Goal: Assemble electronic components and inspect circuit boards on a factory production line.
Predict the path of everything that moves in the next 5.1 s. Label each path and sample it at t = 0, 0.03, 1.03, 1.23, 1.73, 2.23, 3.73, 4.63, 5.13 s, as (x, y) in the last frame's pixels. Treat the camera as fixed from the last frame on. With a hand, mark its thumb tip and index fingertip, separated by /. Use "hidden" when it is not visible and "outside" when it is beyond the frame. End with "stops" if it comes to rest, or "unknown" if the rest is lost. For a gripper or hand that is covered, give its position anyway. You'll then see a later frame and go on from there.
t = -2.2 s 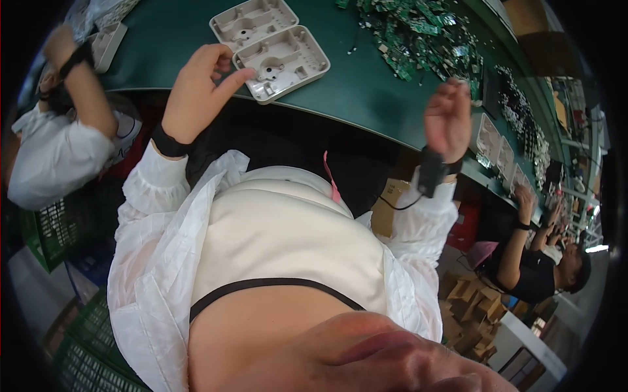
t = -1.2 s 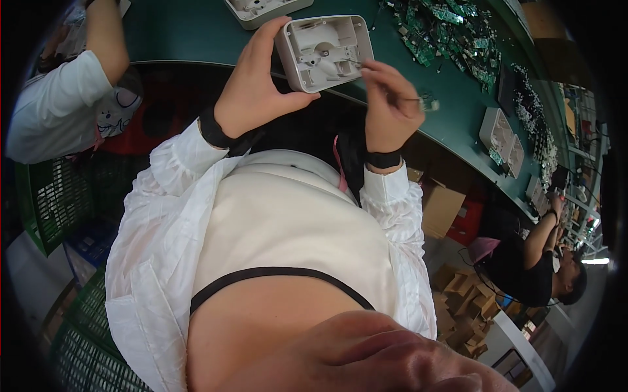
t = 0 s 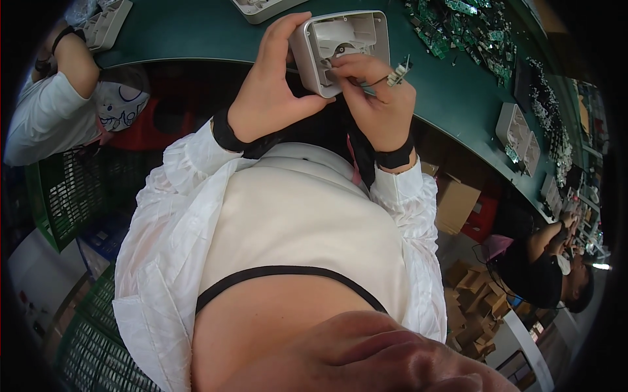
white plastic housing: (341, 51) (341, 51) (341, 54) (342, 56) (347, 55) (345, 54) (331, 50) (339, 57) (485, 113)
small green circuit board with wire: (399, 73) (401, 75) (407, 87) (409, 94) (407, 88) (408, 65) (343, 94) (331, 102) (466, 135)
left hand: (325, 96)/(311, 16) (324, 96)/(309, 16) (316, 93)/(310, 17) (319, 97)/(312, 19) (317, 92)/(318, 16) (316, 92)/(315, 17) (312, 92)/(294, 10) (312, 101)/(291, 19) (243, 18)/outside
right hand: (346, 75)/(343, 68) (345, 75)/(343, 68) (339, 74)/(340, 66) (346, 69)/(345, 63) (341, 72)/(344, 62) (369, 95)/(371, 82) (343, 105)/(342, 97) (343, 100)/(334, 87) (469, 135)/(468, 126)

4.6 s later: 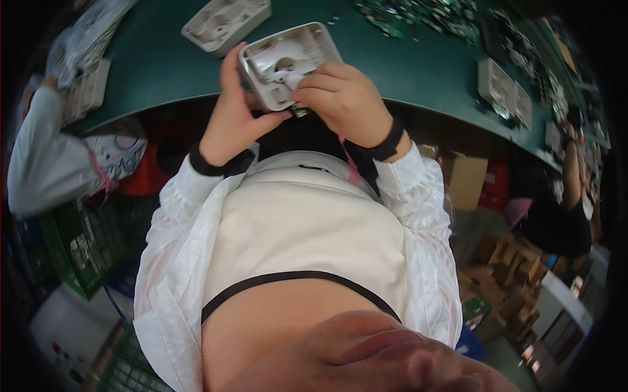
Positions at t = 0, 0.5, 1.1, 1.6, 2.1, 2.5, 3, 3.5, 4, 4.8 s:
white plastic housing: (289, 66) (441, 69) (477, 77) (490, 81) stops
white plastic housing: (226, 22) (226, 22) (224, 19) (282, 53) (296, 57) (300, 58) (306, 62) (308, 62) (307, 66) (298, 66)
small green circuit board with wire: (299, 108) (445, 103) (482, 101) (485, 103) (487, 106) stops
small green circuit board with wire: hidden hidden hidden hidden hidden (400, 3) (390, 70) (387, 69) (378, 86) (370, 66)
left hand: (286, 112)/(244, 44) (204, 55)/(171, 22) (224, 49)/(187, 8) (267, 91)/(230, 23) (279, 98)/(243, 32) (280, 100)/(250, 39) (290, 109)/(267, 37) (293, 109)/(270, 38) (295, 111)/(270, 42) (281, 109)/(260, 43)
right hand: (313, 103)/(299, 94) (448, 101)/(444, 93) (482, 99)/(481, 92) (426, 1)/outside outside outside (315, 79)/(310, 69) (309, 83)/(306, 73) (309, 79)/(303, 70) (358, 72)/(354, 61)

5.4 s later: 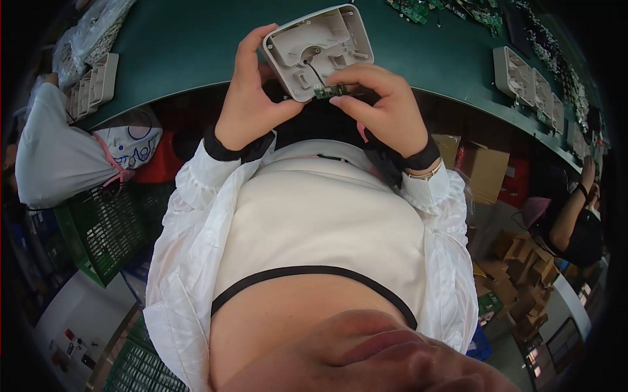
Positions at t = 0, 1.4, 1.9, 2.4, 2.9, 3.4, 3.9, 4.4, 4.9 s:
white plastic housing: (317, 51) (428, 55) (489, 67) (519, 89) stops
small green circuit board with wire: (331, 91) (436, 101) (492, 97) (526, 117) stops
left hand: (305, 97)/(275, 26) (351, 94)/(338, 15) (253, 51)/(223, 13) (250, 53)/(231, 20) (253, 37)/(236, 12) (272, 41)/(258, 16) (272, 51)/(259, 25) (269, 58)/(259, 33) (277, 52)/(267, 31)
right hand: (339, 103)/(333, 84) (438, 95)/(437, 93) (494, 93)/(494, 90) (523, 131)/(525, 124) (448, 177)/(457, 178) (545, 157)/(551, 159) (575, 102)/(576, 107) (574, 100)/(575, 106) unknown

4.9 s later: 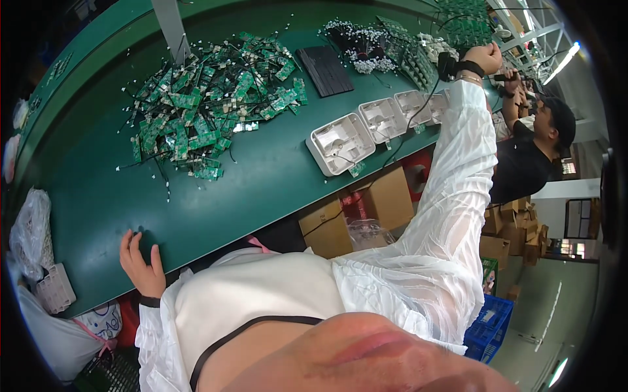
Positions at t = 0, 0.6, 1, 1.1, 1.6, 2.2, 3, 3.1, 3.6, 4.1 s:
small green circuit board with wire: (357, 169) (357, 169) (357, 169) (357, 169) hidden hidden hidden hidden hidden (337, 157)
large green circuit board panel: (464, 24) (236, 199) (154, 226) (147, 235) (139, 234) (135, 251) (275, 262) (290, 263) (206, 281) (192, 268)
black slotted plate: (325, 71) (325, 71) (325, 65) (325, 64) (365, 32) (207, 224) (164, 260) (155, 272) (149, 275) (149, 275)
left hand: (151, 248)/(137, 235) (201, 229)/(209, 188) (138, 253)/(143, 227) (126, 259)/(132, 235) (113, 258)/(125, 236) (124, 283)/(127, 252) (180, 267)/(164, 244) (171, 275)/(155, 251) (180, 288)/(180, 267) (167, 279)/(168, 263)
right hand: (486, 39)/(489, 38) (279, 130)/(264, 120) (324, 83)/(347, 67) (319, 90)/(345, 73) (368, 34)/(363, 54) (226, 234)/(224, 189) (305, 258)/(303, 230) (314, 262)/(316, 236) (296, 208)/(301, 182) (349, 162)/(348, 149)

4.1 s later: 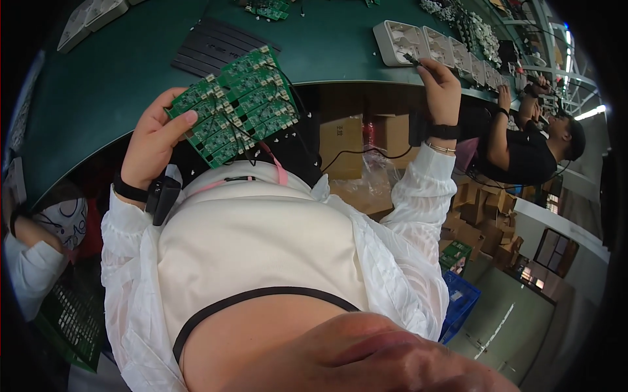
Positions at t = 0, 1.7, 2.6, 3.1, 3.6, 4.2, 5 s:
small green circuit board with wire: (411, 60) hidden hidden hidden hidden hidden (400, 74)
large green circuit board panel: (234, 106) (306, 85) (300, 39) (312, 39) (280, 41) (330, 24) (323, 44)
black slotted plate: (222, 49) (222, 49) (263, 66) (271, 67) (272, 72) (280, 66) (258, 55)
left hand: (193, 112)/(200, 96) (255, 88)/(257, 62) (258, 123)/(256, 78) (263, 126)/(265, 82) (253, 116)/(263, 89) (252, 107)/(263, 82) (271, 76)/(276, 48)
right hand: (419, 69)/(419, 60) (365, 83)/(353, 55) (328, 27)/(319, 6) (346, 32)/(333, 11) (303, 35)/(298, 17) outside (363, 59)/(344, 40)

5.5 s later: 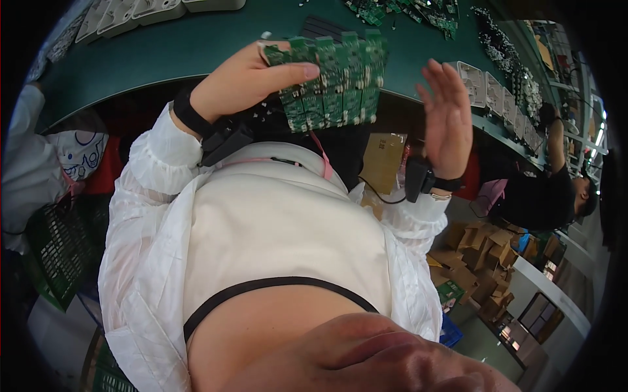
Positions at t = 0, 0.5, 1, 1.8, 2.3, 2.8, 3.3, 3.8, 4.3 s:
large green circuit board panel: (327, 81) (326, 125) (417, 63) (403, 55) (368, 28) (369, 10) (379, 33) (388, 17) (404, 8)
black slotted plate: (324, 27) (324, 27) (335, 54) (343, 58) (346, 57) (342, 61) (338, 64) (345, 62) (345, 63)
left hand: (310, 66)/(315, 70) (334, 144)/(333, 128) (290, 57)/(293, 36) (315, 97)/(327, 61) (317, 97)/(334, 64) (313, 94)/(337, 64) (308, 89)/(334, 61) (314, 90)/(336, 62) (324, 50)/(339, 22)
right hand: (434, 113)/(438, 64) (338, 126)/(336, 97) (440, 52)/(448, 45) (423, 44)/(429, 37) (390, 17)/(397, 6) (383, 9)/outside outside outside outside

